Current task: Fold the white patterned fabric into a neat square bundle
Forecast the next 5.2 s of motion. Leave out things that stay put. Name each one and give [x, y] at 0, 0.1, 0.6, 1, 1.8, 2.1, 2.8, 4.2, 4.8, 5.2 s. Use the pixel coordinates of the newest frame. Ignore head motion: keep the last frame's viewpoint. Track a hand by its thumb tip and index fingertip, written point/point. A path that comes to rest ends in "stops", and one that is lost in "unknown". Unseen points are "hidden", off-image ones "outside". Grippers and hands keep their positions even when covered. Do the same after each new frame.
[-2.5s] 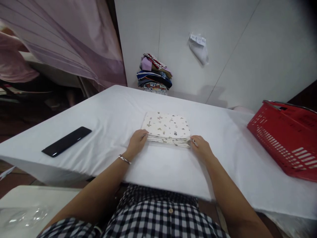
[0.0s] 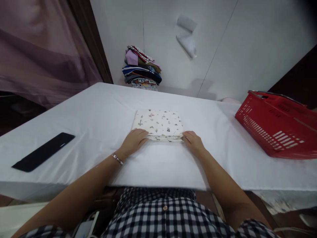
left hand: [147, 139]/[150, 135] [147, 139]/[149, 135] [146, 141]/[148, 135] [137, 141]/[139, 133] [129, 139]/[132, 137] [129, 140]/[131, 137] [132, 137]/[136, 134] [132, 139]/[133, 140] stops

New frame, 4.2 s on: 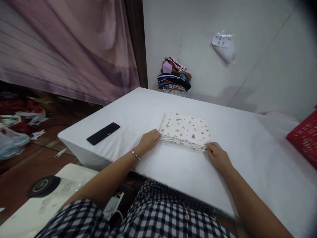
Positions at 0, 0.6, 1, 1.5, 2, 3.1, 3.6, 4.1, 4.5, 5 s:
left hand: [160, 137]/[160, 138] [160, 138]/[160, 139] [161, 138]/[161, 138] [159, 136]/[162, 133] [158, 134]/[161, 132] [159, 135]/[160, 131] [160, 137]/[162, 131] [161, 132]/[164, 130] [162, 137]/[164, 134] [163, 133]/[160, 132]
right hand: [209, 149]/[205, 146] [209, 149]/[205, 146] [208, 149]/[205, 146] [208, 149]/[205, 145] [206, 148]/[202, 145] [205, 150]/[201, 144] [207, 149]/[201, 143] [212, 138]/[207, 133] [209, 149]/[203, 145] [205, 143]/[209, 139]

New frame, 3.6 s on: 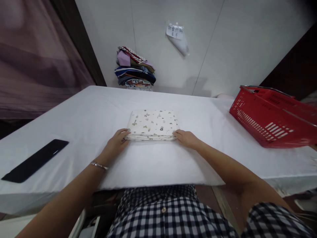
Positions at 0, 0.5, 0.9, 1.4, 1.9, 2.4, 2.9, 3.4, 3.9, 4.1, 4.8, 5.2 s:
white patterned fabric: [153, 124] [154, 123] [154, 125] [154, 125] [154, 126] [155, 126] [158, 90] [158, 92] [158, 95] [151, 119] [149, 124] [147, 121]
left hand: [129, 140]/[131, 133] [129, 135]/[132, 132] [132, 140]/[133, 136] [132, 136]/[128, 135] [134, 134]/[132, 136] [133, 132]/[136, 131] [135, 76]/[139, 76] [131, 75]/[137, 75] [130, 94]/[135, 92] [129, 122]/[131, 121] [129, 125]/[129, 127] [128, 125]/[128, 127]
right hand: [178, 138]/[172, 134] [180, 127]/[175, 124] [180, 138]/[175, 135] [176, 133]/[179, 128] [176, 131]/[180, 125] [182, 125]/[182, 121] [182, 85]/[181, 84] [184, 91]/[183, 89] [186, 100]/[188, 94] [171, 126]/[173, 121] [141, 109]/[141, 106] [137, 108]/[136, 107]

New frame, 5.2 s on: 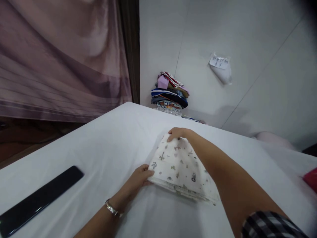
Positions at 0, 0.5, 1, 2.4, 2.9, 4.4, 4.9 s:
white patterned fabric: [179, 167] [197, 120] [186, 186] [183, 204] [183, 204] [178, 203] [179, 200]
left hand: [155, 172]/[154, 171] [170, 102]/[172, 94] [153, 219]/[166, 210] [161, 206]/[156, 205] [161, 207]/[156, 204] [158, 232]/outside [157, 233]/outside
right hand: [169, 142]/[167, 139] [223, 94]/[223, 86] [217, 224]/[213, 215] [171, 149]/[170, 149] [169, 150]/[167, 148] [163, 150]/[158, 145] [157, 170]/[155, 159]

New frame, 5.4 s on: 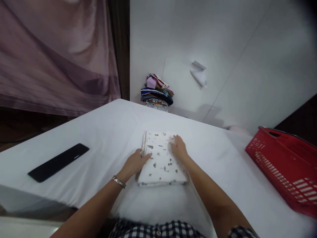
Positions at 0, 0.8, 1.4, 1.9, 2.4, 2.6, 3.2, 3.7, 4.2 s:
white patterned fabric: [161, 157] [171, 160] [173, 162] [173, 161] [171, 162] stops
left hand: [150, 154]/[142, 151] [155, 161]/[149, 159] [156, 165]/[151, 156] [150, 142]/[148, 139] [155, 139]/[153, 141] [157, 139]/[153, 140] [156, 133]/[157, 135] [156, 135]/[157, 135] [154, 137]/[154, 136]
right hand: [170, 144]/[173, 137] [182, 147]/[181, 147] [186, 154]/[188, 147] [161, 199]/[157, 177] [166, 166]/[162, 158] [163, 139]/[161, 131] [158, 135]/[157, 133] [157, 135]/[157, 135] [159, 135]/[158, 132]

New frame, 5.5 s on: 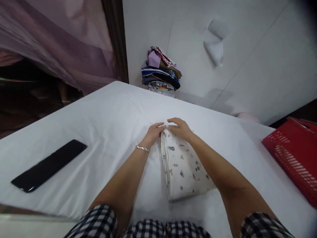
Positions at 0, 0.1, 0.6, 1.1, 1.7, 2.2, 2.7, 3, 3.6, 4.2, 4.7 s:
white patterned fabric: [185, 164] [183, 163] [188, 158] [187, 159] [186, 160] [182, 159] [185, 159] [186, 160] [180, 161] stops
left hand: [167, 126]/[164, 123] [166, 126]/[164, 124] [166, 126]/[164, 123] [165, 127]/[163, 123] [163, 128]/[158, 123] [161, 128]/[160, 122] stops
right hand: [169, 128]/[166, 122] [173, 135]/[170, 133] [177, 207]/[176, 191] [180, 203]/[175, 197] [174, 210]/[172, 204] [187, 158]/[188, 148] [158, 161]/[161, 145] [159, 161]/[162, 146] [177, 136]/[181, 129] [188, 127]/[190, 124] [186, 127]/[189, 124]

